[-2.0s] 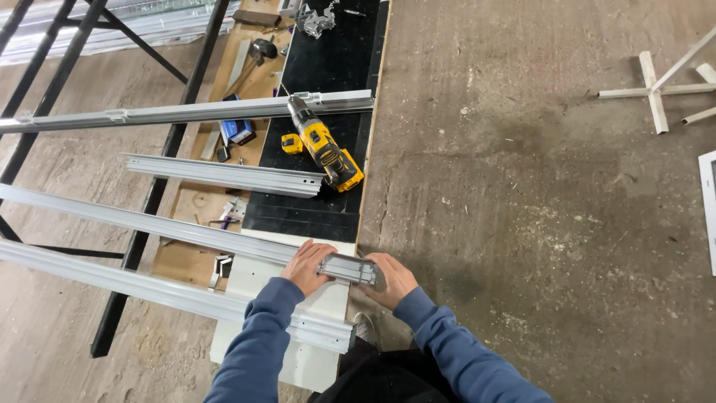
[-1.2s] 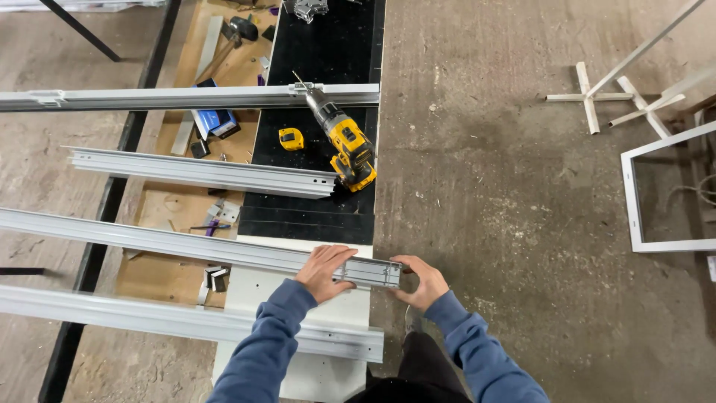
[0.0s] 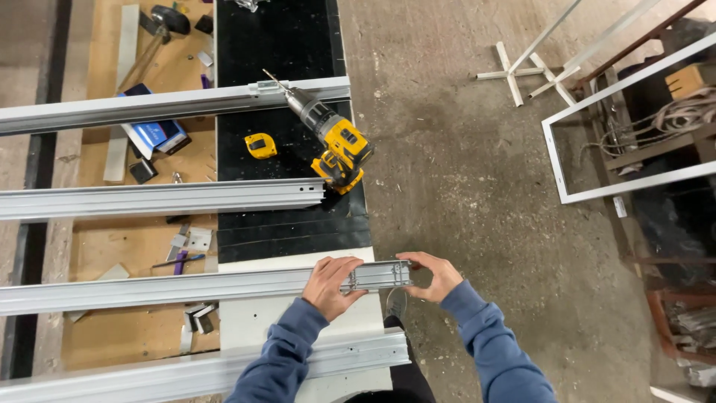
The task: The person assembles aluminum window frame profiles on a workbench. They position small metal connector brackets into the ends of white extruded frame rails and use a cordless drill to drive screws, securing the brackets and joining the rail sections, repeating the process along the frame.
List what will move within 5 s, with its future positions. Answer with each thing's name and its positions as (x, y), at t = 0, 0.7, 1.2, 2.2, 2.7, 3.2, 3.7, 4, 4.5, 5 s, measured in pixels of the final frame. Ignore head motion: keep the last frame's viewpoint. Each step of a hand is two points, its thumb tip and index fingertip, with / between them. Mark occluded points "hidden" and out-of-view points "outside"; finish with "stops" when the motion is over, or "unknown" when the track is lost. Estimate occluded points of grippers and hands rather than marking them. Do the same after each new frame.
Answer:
yellow and black cordless drill: (338, 139) (338, 139) (338, 139) (566, 214) (514, 278) (477, 285) (465, 278) (451, 275) (443, 272) (444, 269)
long white aluminum frame rail: (206, 288) (236, 282) (235, 281) (247, 282) (244, 283) (222, 289) (213, 292) stops
right hand: (405, 287)/(399, 254) (443, 230)/(442, 208) (357, 183)/(362, 120) (544, 251)/(538, 226) (527, 308)/(505, 279) (489, 318)/(488, 288) (470, 309)/(472, 281) (463, 305)/(467, 280) (453, 298)/(464, 285) (456, 297)/(461, 281)

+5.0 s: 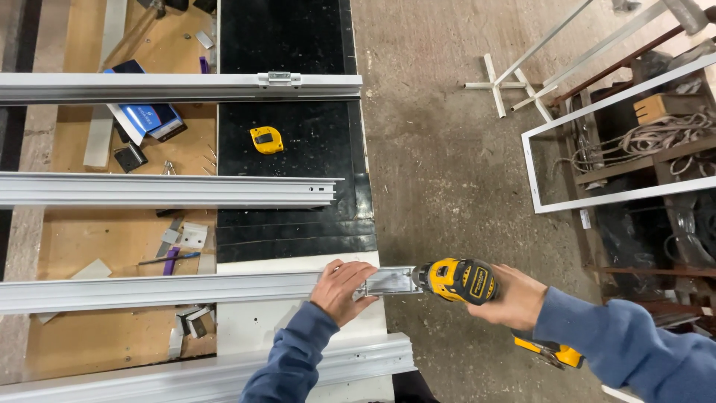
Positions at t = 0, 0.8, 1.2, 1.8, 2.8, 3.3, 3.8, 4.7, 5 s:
yellow and black cordless drill: (460, 281) (496, 276) (489, 292) (418, 300) (408, 299) (407, 294) (405, 297) (450, 314) (461, 330)
small rectangular aluminum bracket: (390, 281) (369, 279) (363, 279) (364, 284) (364, 284) (363, 285) (364, 286) (373, 282) (314, 242)
long white aluminum frame rail: (209, 289) (264, 287) (230, 293) (157, 293) (149, 294) (135, 294) (138, 293) (148, 294) (173, 295)
left hand: (374, 299)/(374, 269) (368, 295)/(368, 265) (371, 296)/(370, 267) (371, 301)/(371, 271) (372, 301)/(372, 272) (371, 301)/(370, 271) (370, 301)/(371, 271) (369, 301)/(367, 269) (301, 258)/(294, 230)
right hand: (469, 309)/(471, 293) (510, 310)/(512, 303) (504, 328)/(506, 318) (433, 334)/(448, 326) (422, 329)/(437, 314) (421, 324)/(428, 297) (421, 322)/(429, 306) (452, 355)/(451, 330) (466, 365)/(469, 329)

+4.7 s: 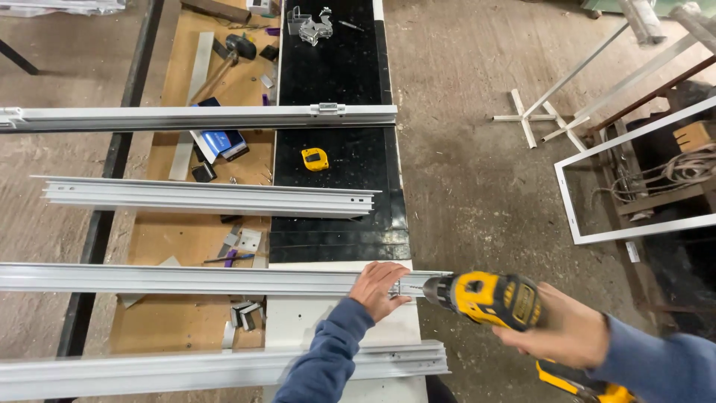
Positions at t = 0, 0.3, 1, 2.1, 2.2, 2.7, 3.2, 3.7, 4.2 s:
yellow and black cordless drill: (490, 300) (499, 327) (501, 331) (471, 320) (468, 318) (480, 336) (502, 319) (541, 326) (532, 323)
small rectangular aluminum bracket: (412, 284) (356, 248) stops
long white aluminum frame rail: (224, 281) (238, 287) (255, 280) (245, 278) (245, 278) (241, 280) (239, 284) (276, 279) (276, 278)
left hand: (409, 300)/(407, 270) (346, 261)/(340, 235) (421, 293)/(405, 270) (495, 328)/(483, 307) (493, 324)/(482, 303) (364, 313)/(356, 278) (360, 304)/(353, 271) (353, 304)/(342, 275) (354, 303)/(341, 274)
right hand: (493, 338)/(490, 320) (505, 361)/(507, 329) (509, 363)/(507, 323) (518, 358)/(505, 333) (515, 356)/(499, 327) (503, 357)/(480, 299) (529, 331)/(516, 291) (547, 359)/(541, 336) (540, 355)/(538, 320)

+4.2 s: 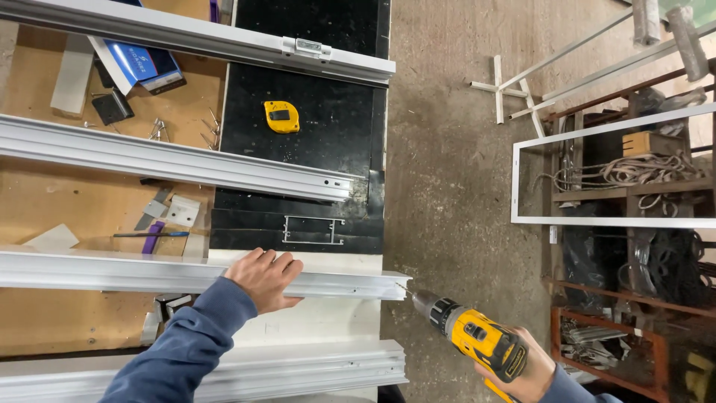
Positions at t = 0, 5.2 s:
yellow and black cordless drill: (481, 337) outside
long white aluminum frame rail: (201, 278) (76, 238)
left hand: (300, 299)/(288, 265) (569, 387)/(578, 374)

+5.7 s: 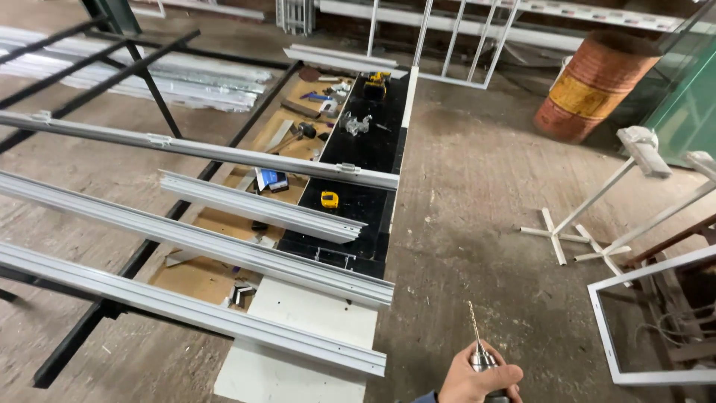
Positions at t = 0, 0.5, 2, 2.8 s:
yellow and black cordless drill: (490, 378) hidden (443, 344) (429, 339)
long white aluminum frame rail: (196, 238) (223, 262) (237, 267) (232, 265)
left hand: (512, 371)/(498, 365) (380, 325)/(363, 289) (391, 325)/(373, 308) (384, 328)/(377, 301)

